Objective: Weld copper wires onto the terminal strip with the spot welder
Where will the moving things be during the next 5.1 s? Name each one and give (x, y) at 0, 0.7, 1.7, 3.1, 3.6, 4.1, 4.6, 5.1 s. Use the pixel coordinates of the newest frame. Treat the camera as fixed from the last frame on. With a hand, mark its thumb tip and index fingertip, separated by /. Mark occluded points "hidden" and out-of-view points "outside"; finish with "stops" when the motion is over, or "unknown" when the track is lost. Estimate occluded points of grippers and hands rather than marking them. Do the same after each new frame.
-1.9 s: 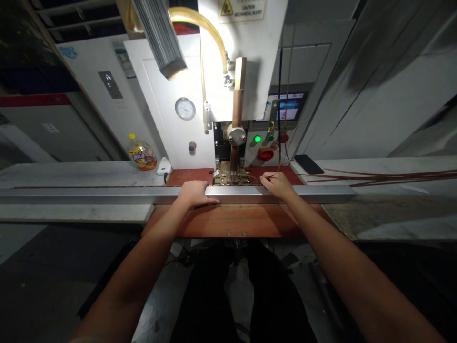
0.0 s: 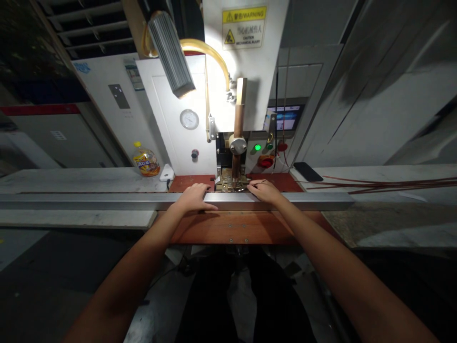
left hand: (217, 210)/(211, 191) (209, 211)/(202, 190) (209, 209)/(200, 195) stops

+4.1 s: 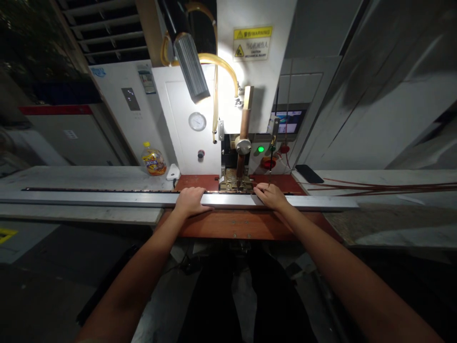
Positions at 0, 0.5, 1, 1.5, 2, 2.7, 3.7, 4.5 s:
long aluminium bar with terminal strip: (224, 200) (225, 200) (226, 200) (230, 199) stops
left hand: (214, 209)/(205, 196) (214, 208)/(205, 195) (215, 208)/(205, 196) (220, 208)/(210, 195) (221, 209)/(211, 195) (223, 209)/(214, 195) stops
right hand: (255, 188)/(256, 196) (256, 188)/(257, 196) (257, 188)/(259, 196) (263, 188)/(265, 196) (264, 188)/(266, 196) (267, 188)/(268, 196) (266, 188)/(267, 195) (265, 186)/(266, 194)

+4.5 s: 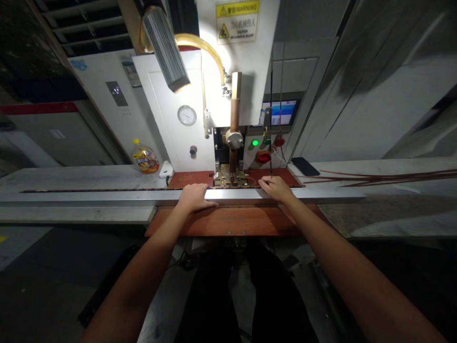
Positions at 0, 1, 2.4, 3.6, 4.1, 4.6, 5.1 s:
left hand: (218, 205)/(209, 190) (219, 204)/(208, 191) (219, 204)/(206, 193) (219, 204)/(209, 191) (217, 207)/(211, 187) (208, 201)/(201, 183) (209, 203)/(200, 191)
right hand: (259, 181)/(260, 189) (260, 181)/(259, 188) (259, 179)/(258, 186) (246, 179)/(250, 187) (245, 180)/(245, 187) stops

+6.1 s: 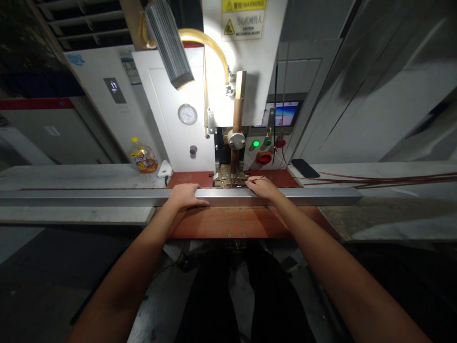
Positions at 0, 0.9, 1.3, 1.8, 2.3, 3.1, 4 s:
right hand: (246, 181)/(245, 188) (248, 183)/(247, 190) (249, 185)/(249, 192) (250, 186)/(250, 193) (250, 186)/(251, 193) (252, 185)/(254, 193) (256, 185)/(257, 192)

